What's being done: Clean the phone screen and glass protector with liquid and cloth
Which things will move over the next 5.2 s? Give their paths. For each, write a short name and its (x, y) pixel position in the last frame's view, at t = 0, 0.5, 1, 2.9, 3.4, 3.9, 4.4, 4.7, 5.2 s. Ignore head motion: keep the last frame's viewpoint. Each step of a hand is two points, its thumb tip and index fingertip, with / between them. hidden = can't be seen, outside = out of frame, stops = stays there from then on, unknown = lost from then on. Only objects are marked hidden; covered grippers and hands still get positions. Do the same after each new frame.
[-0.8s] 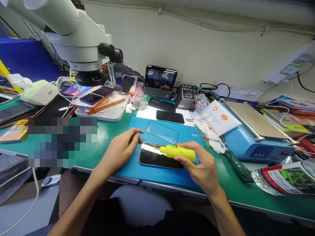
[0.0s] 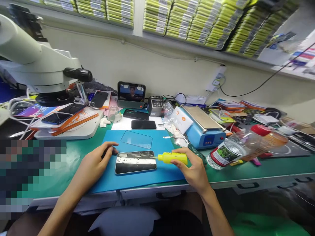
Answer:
yellow squeeze bottle: (174, 158) (180, 158) (190, 150) stops
white cleaning cloth: (181, 142) (181, 142) (181, 142) (181, 142) (181, 142) (181, 142) (182, 143) (176, 125) (186, 139)
crumpled white wipe: hidden hidden hidden (154, 117) (155, 133) (176, 125) hidden hidden hidden
left hand: (114, 148)/(117, 146) (115, 148)/(117, 146) (113, 149)/(116, 147) (168, 109)/(165, 108) (169, 121)/(164, 126) (181, 132)/(180, 125) (181, 140)/(181, 135) (178, 138)/(177, 133) (185, 143)/(185, 139)
right hand: (172, 158)/(173, 153) (183, 159)/(182, 149) (191, 152)/(194, 146) (198, 152)/(207, 143) (196, 165)/(194, 156) (195, 165)/(189, 159) stops

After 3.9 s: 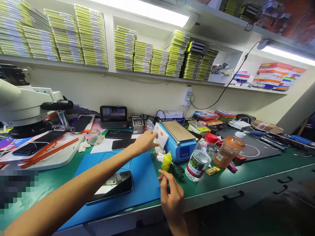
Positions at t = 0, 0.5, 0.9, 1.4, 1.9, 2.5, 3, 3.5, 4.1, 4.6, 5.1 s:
white cleaning cloth: (160, 157) (161, 157) (155, 139) (163, 152) (139, 147) (95, 163) (91, 173) (88, 163) (96, 205) (110, 203) (126, 175)
crumpled white wipe: (156, 139) hidden hidden hidden (148, 138) stops
left hand: (158, 145)/(158, 139) (158, 154)/(159, 149) (157, 153)/(157, 147) (162, 156)/(163, 152) (138, 143)/(135, 151) (97, 163)/(93, 169) (87, 164)/(82, 178) (83, 164)/(83, 171) (89, 199)/(88, 211) (100, 207)/(86, 217) (91, 185)/(93, 168)
right hand: (165, 178)/(159, 172) (164, 179)/(158, 172) (164, 179)/(158, 173) (165, 179)/(159, 174) (163, 178)/(158, 173) (158, 174)/(154, 168) unknown

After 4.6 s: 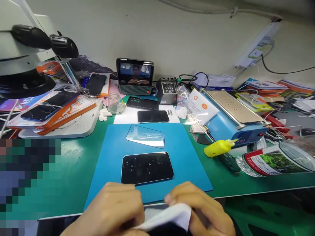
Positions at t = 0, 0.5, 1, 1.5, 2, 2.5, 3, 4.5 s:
white cleaning cloth: (165, 217) (169, 165) (167, 164) (153, 156) (151, 156) (153, 155) (137, 155) (165, 160)
left hand: (155, 232)/(132, 226) (125, 169)/(123, 147) (130, 180)/(128, 143) (128, 179)/(125, 142) stops
right hand: (186, 193)/(177, 199) (176, 178)/(167, 166) (156, 210)/(161, 170) (132, 204)/(145, 161) (128, 198)/(142, 159) (128, 194)/(142, 158) (116, 197)/(127, 158) (151, 189)/(159, 157)

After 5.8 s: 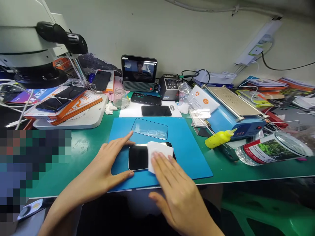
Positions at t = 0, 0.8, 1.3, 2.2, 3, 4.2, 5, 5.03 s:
black-rimmed glass screen protector: (150, 129) (150, 129) (150, 129) (150, 129) (150, 129) (150, 129) (156, 129) (156, 129)
white cleaning cloth: (159, 155) (138, 148) (170, 145) (164, 142) (161, 149) (187, 154) (189, 146) (189, 146)
left hand: (131, 166)/(132, 132) (118, 153)/(124, 129) (117, 152)/(123, 128) (115, 151)/(123, 128) (114, 150)/(123, 127) (119, 145)/(123, 131) (146, 131)/(148, 126) (145, 130)/(148, 126)
right hand: (148, 193)/(150, 160) (118, 191)/(132, 153) (158, 170)/(163, 145) (149, 168)/(158, 143) (145, 181)/(152, 152) (201, 153)/(195, 147) (201, 139)/(192, 132) (201, 139)/(192, 132)

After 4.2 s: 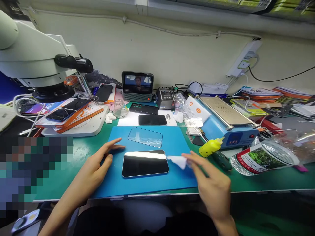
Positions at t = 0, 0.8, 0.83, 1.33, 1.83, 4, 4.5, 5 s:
black-rimmed glass screen protector: (145, 137) (150, 137) (150, 136) (136, 134) (134, 214) (143, 221) (150, 169) (149, 161)
white cleaning cloth: (178, 161) (182, 151) stops
left hand: (113, 152)/(119, 139) (140, 139)/(143, 134) (140, 138)/(143, 134) (123, 128)/(124, 136) (114, 201)/(126, 206) outside/(127, 186) (126, 186)/(125, 150) (127, 174)/(129, 149)
right hand: (190, 160)/(184, 154) (190, 146)/(183, 139) (190, 146)/(182, 140) (192, 150)/(185, 141) (168, 199)/(160, 192) outside/(162, 181) (166, 183)/(166, 150) (163, 167)/(161, 145)

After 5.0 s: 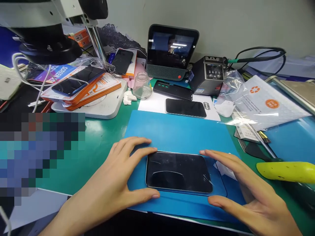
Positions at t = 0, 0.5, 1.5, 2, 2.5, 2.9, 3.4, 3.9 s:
black-rimmed glass screen protector: (185, 174) (181, 172) (179, 171) (178, 171) (176, 174) (176, 174) (178, 174) (179, 172)
left hand: (152, 184)/(156, 150) (151, 181)/(155, 149) (155, 190)/(154, 148) (152, 180)/(153, 149) (146, 182)/(150, 150) unknown
right hand: (208, 191)/(207, 155) (201, 187)/(200, 153) (200, 186)/(199, 153) (199, 186)/(197, 153) (197, 191)/(200, 154) (198, 194)/(199, 156) (199, 192)/(200, 155) (199, 186)/(198, 154)

